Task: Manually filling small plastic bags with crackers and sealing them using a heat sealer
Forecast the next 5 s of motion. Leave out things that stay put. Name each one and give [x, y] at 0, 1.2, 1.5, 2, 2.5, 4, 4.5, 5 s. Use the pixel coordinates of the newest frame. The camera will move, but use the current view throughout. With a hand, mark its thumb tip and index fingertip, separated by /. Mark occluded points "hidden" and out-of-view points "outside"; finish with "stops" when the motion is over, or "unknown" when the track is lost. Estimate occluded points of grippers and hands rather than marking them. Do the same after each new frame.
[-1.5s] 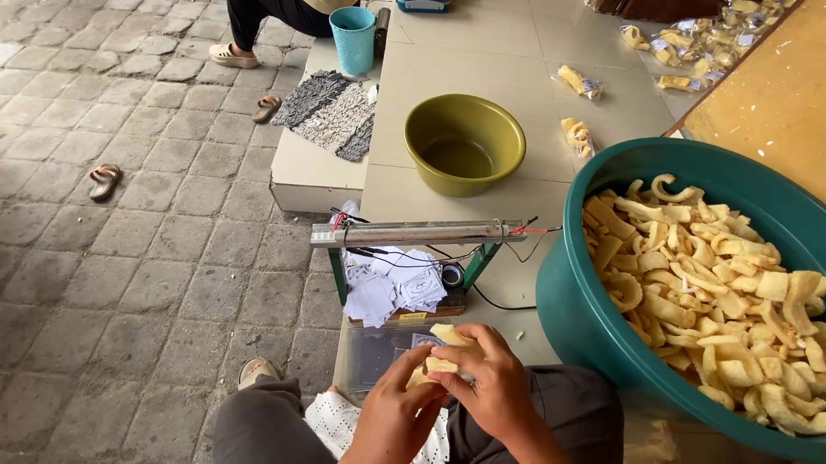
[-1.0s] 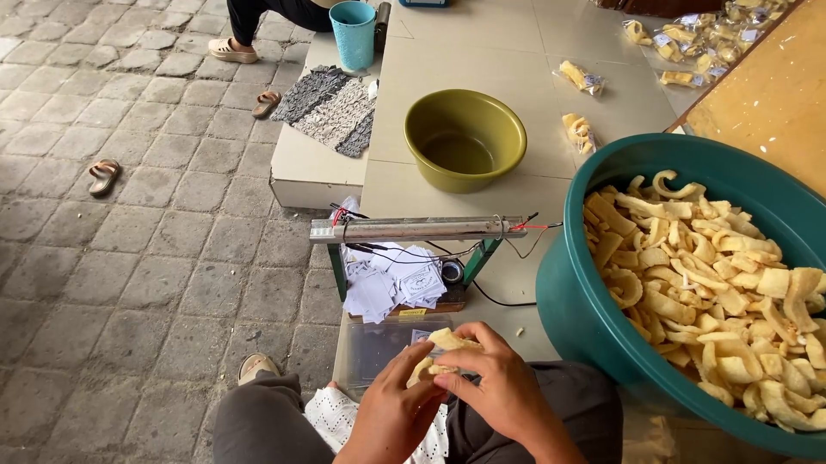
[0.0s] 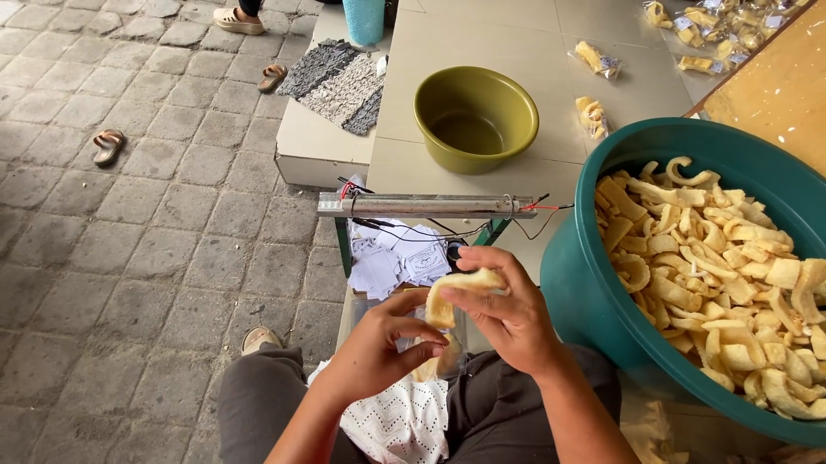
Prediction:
clear plastic bag: [434, 357] [441, 344] [441, 350] [436, 369] [425, 363] [305, 335] [301, 336] [318, 339]
handful of yellow crackers: [454, 294] [437, 349] [438, 356] [432, 376] [419, 372] [310, 346] [307, 348] [322, 351]
left hand: [445, 348]/[450, 346] [414, 394]/[429, 331] [422, 402]/[435, 362] [429, 429]/[429, 334] [420, 407]/[421, 331] [323, 367]/[280, 316] [319, 369]/[278, 319] [337, 379]/[295, 319]
right hand: [463, 299]/[443, 292] [470, 309]/[454, 303] [488, 333]/[469, 317] [597, 242]/[581, 234] [647, 237]/[627, 231] [407, 297]/[413, 312] [386, 283]/[384, 278] [417, 263]/[417, 266]

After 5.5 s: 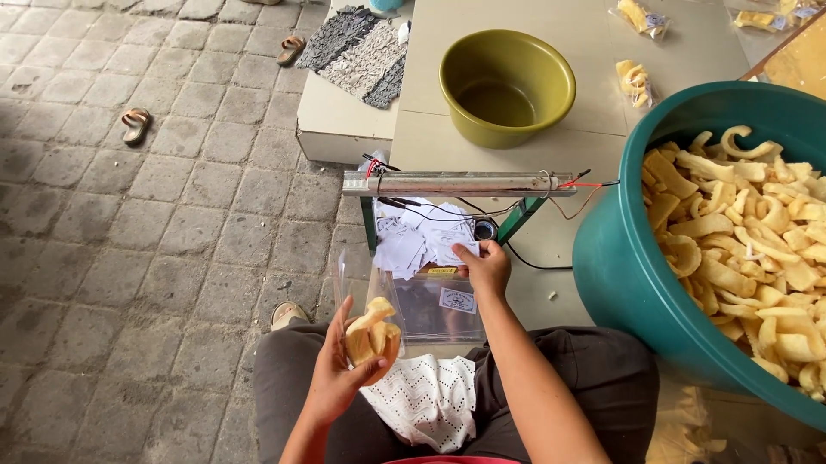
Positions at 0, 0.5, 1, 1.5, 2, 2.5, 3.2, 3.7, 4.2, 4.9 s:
clear plastic bag: [369, 325] [384, 330] [425, 325] [411, 322] [438, 332] [477, 327] [470, 294] [456, 281] [431, 257] [425, 243]
handful of yellow crackers: [370, 335] [384, 337] [414, 338] [402, 332] [442, 332] [478, 332] [472, 297] [459, 282] [433, 271] [428, 255]
white printed paper label: [462, 250] [469, 270] [447, 269] [437, 307] [431, 345] [436, 339] [444, 328] [428, 296] [416, 272] [411, 259]
left hand: [384, 361]/[349, 300] [395, 362]/[366, 302] [421, 367]/[403, 300] [415, 353]/[391, 293] [440, 361]/[413, 298] [447, 342]/[451, 335] [429, 298]/[420, 302] [426, 303]/[424, 297] [391, 220]/[392, 226] [386, 210]/[385, 212]
right hand: [454, 245]/[470, 250] [479, 270]/[478, 268] [456, 269]/[443, 260] [445, 287]/[443, 297] [525, 274]/[509, 266] [499, 347]/[491, 341] [511, 295]/[506, 285] [480, 292]/[479, 291] [470, 220]/[464, 222] [463, 207]/[460, 209]

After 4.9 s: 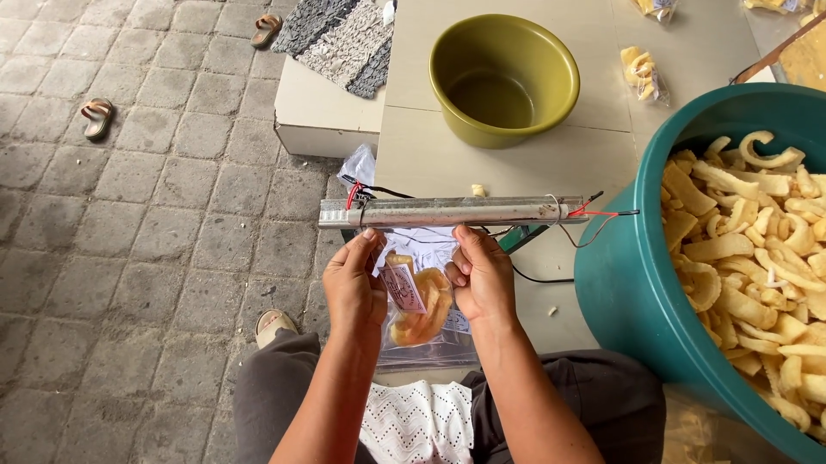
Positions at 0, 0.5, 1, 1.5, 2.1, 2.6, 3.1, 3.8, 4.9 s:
clear plastic bag: [418, 294] [419, 294] [407, 354] [421, 411] outside stops
handful of yellow crackers: [422, 309] [422, 308] [403, 359] [436, 418] outside stops
white printed paper label: [403, 287] [403, 287] [409, 366] [405, 424] hidden hidden hidden hidden hidden
clear plastic bag: hidden hidden hidden hidden [418, 332] [418, 326] [460, 366] [485, 395] outside
left hand: [373, 232]/[372, 233] [371, 232]/[372, 235] [357, 346]/[359, 357] [321, 340]/[320, 293] [448, 410]/[446, 385] [417, 329]/[415, 334] [431, 365]/[439, 380] [444, 377]/[418, 401] [463, 445]/[450, 435]
right hand: [460, 229]/[457, 231] [460, 229]/[457, 232] [491, 282]/[482, 284] [428, 443]/[420, 362] [612, 256]/[678, 207] [471, 412]/[467, 389] [484, 383]/[535, 306] [513, 363]/[521, 356] [512, 440]/[512, 424]

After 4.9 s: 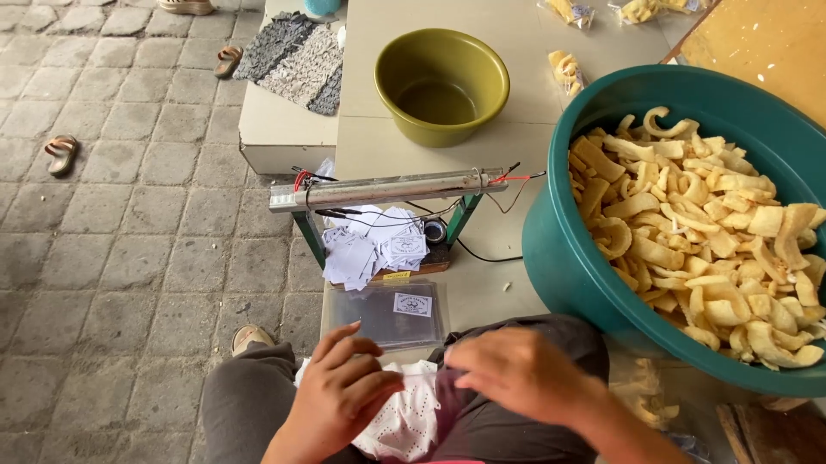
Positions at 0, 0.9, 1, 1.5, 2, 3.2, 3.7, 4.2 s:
clear plastic bag: [426, 383] [328, 400] [330, 399] [337, 403] [344, 403] [401, 362] [404, 347] [395, 332]
handful of yellow crackers: hidden hidden hidden [641, 190] [693, 192] [430, 332] [426, 306] [424, 301]
left hand: [407, 383]/[396, 378] [342, 391]/[336, 388] [344, 390]/[340, 385] [351, 393]/[344, 388] [356, 390]/[356, 381] [417, 357]/[416, 357] [418, 349]/[422, 349] [408, 339]/[413, 335]
right hand: [456, 381]/[450, 361] [601, 185]/[571, 147] [577, 190]/[568, 157] [633, 217]/[636, 179] [678, 221]/[680, 179] [436, 354]/[412, 329] [412, 309]/[404, 299] [405, 308]/[405, 287]

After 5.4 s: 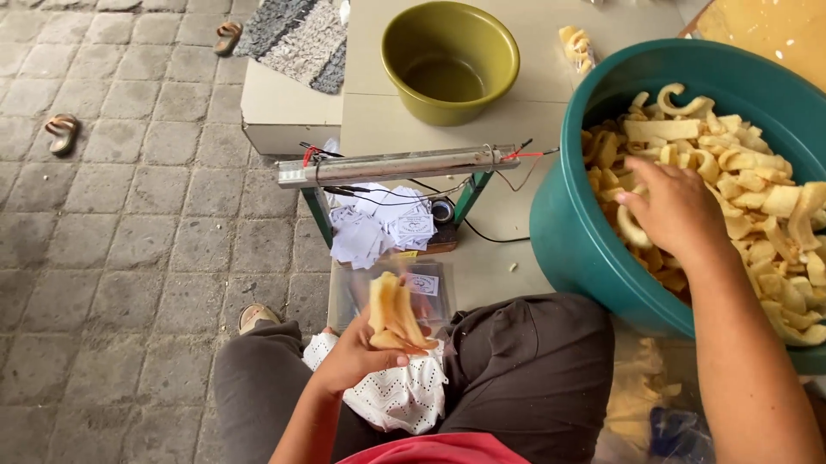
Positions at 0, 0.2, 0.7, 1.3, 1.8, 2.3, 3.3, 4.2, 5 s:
clear plastic bag: [396, 309] [392, 309] [410, 298] [425, 306] [423, 335] [421, 355] [325, 352] [350, 369] [349, 353]
handful of yellow crackers: [396, 316] [392, 311] [403, 307] [406, 320] [420, 352] [418, 381] [330, 367] [348, 382] [351, 372]
long yellow cracker: hidden hidden [704, 190] [442, 281] [432, 321] [418, 336] [318, 314] [349, 327] [346, 321]
white eyelet cloth: [394, 391] [394, 391] [394, 391] [394, 391] [394, 391] [394, 391] [381, 376] [395, 386] [395, 381]
left hand: [409, 362]/[411, 326] [402, 354]/[402, 298] [395, 340]/[396, 281] [394, 340]/[403, 292] [413, 371]/[427, 322] [406, 385]/[424, 316] [310, 345]/[332, 306] [339, 347]/[354, 318] [338, 364]/[349, 305]
right hand: [622, 195]/[628, 166] [616, 206]/[617, 183] [715, 186]/[734, 170] [479, 260]/[486, 256] [453, 282]/[454, 279] [441, 309]/[448, 313] [398, 406]/[368, 396] [439, 442]/[462, 409] [421, 244]/[419, 242]

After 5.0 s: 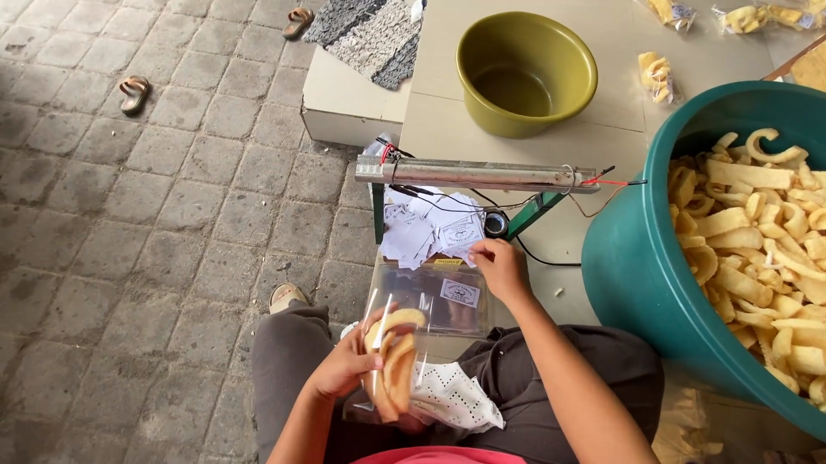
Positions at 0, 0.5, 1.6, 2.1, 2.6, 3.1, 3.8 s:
clear plastic bag: [394, 354] [434, 330] [452, 338] [454, 320] [473, 341] [463, 302] [447, 274]
handful of yellow crackers: [394, 374] [427, 340] [451, 352] [453, 330] [473, 351] [463, 309] [445, 295]
long yellow cracker: [395, 322] [426, 327] [452, 325] [455, 319] [474, 326] [466, 300] [454, 256]
white printed paper label: [467, 250] [449, 325] [453, 345] [450, 343] [470, 347] [461, 316] [445, 261]
left hand: [384, 364]/[398, 306] [441, 362]/[433, 290] [417, 330]/[433, 294] [415, 312]/[425, 308] [429, 314]/[432, 325] [440, 318]/[444, 301] [411, 231]/[412, 234]
right hand: [473, 256]/[471, 253] [462, 311]/[452, 314] [482, 314]/[473, 315] [497, 312]/[481, 315] [535, 310]/[529, 316] [496, 305]/[494, 287] [496, 236]/[491, 236]

